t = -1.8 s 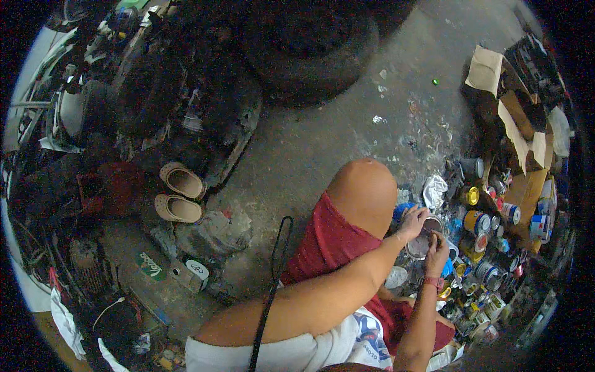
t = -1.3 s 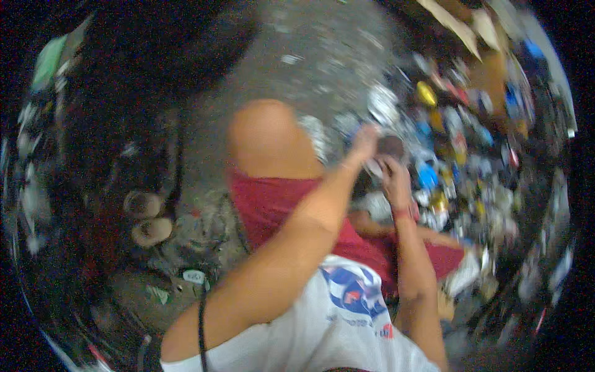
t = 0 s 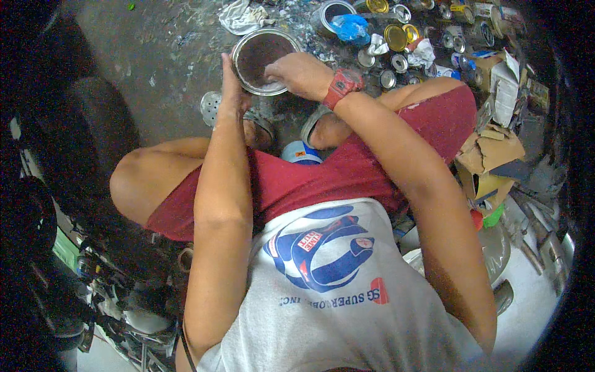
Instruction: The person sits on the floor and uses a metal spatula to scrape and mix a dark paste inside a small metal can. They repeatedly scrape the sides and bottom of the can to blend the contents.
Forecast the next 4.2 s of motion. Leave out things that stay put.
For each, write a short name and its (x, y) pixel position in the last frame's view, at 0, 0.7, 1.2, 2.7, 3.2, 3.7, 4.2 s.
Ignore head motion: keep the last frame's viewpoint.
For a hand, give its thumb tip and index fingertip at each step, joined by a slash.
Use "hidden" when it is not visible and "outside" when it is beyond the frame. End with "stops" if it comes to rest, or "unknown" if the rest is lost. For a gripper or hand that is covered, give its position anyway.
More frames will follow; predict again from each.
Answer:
metal can of dark paste: (266, 61) (256, 68) (257, 57) (248, 54) (251, 57) (253, 54) (249, 51)
metal spatula: (271, 78) (268, 56) (262, 62) hidden hidden (261, 57) hidden
left hand: (224, 54)/(247, 47) (220, 60)/(244, 54) (222, 43)/(248, 40) (219, 35)/(246, 36) (221, 36)/(244, 35) (223, 32)/(247, 33) (219, 26)/(242, 27)
right hand: (273, 75)/(268, 72) (282, 60)/(276, 53) (272, 72)/(274, 69) (265, 61)/(263, 59) (257, 76)/(257, 76) (265, 64)/(263, 64) (270, 45)/(272, 45)

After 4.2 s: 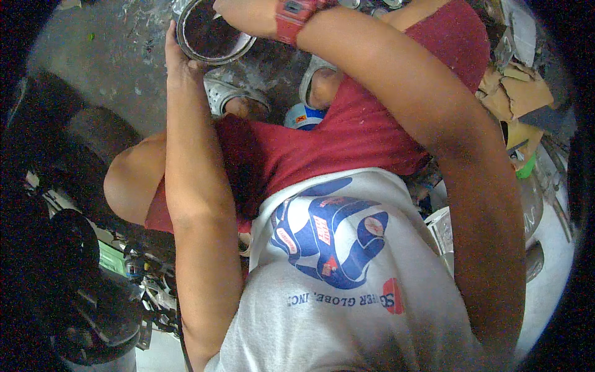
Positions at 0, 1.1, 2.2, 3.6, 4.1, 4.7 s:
metal can of dark paste: (216, 28) (220, 26) (223, 25) (221, 28) (235, 40) (245, 36)
metal spatula: hidden hidden (233, 27) (236, 11) (257, 43) (251, 50)
left hand: (172, 18)/(200, 8) (177, 18)/(203, 7) (180, 17)/(207, 7) (171, 27)/(201, 14) (188, 45)/(217, 30) (196, 35)/(220, 27)
right hand: (231, 17)/(235, 16) (232, 24)/(232, 23) (238, 36)/(239, 35) outside (260, 21)/(267, 14) (252, 36)/(253, 32)

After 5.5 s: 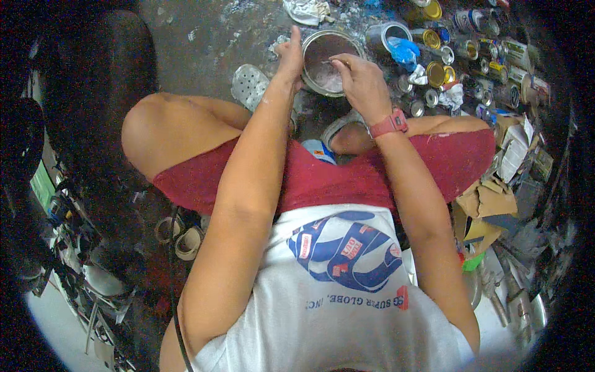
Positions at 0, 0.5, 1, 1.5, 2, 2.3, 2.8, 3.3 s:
metal can of dark paste: (330, 62) (324, 65) (323, 70) (318, 74) (319, 74) (320, 73) stops
metal spatula: (326, 71) (330, 67) (328, 77) (327, 73) (324, 82) (322, 78) (329, 83) (331, 69)
left hand: (291, 31)/(292, 45) (331, 106)/(290, 40) (316, 106)/(296, 36) (318, 112)/(291, 45) stops
right hand: (329, 67)/(328, 64) (341, 53)/(343, 46) (340, 62)/(345, 46) (335, 63)/(332, 66) (330, 62)/(328, 69) (326, 64)/(325, 69) (329, 70)/(327, 76) (338, 60)/(332, 67)

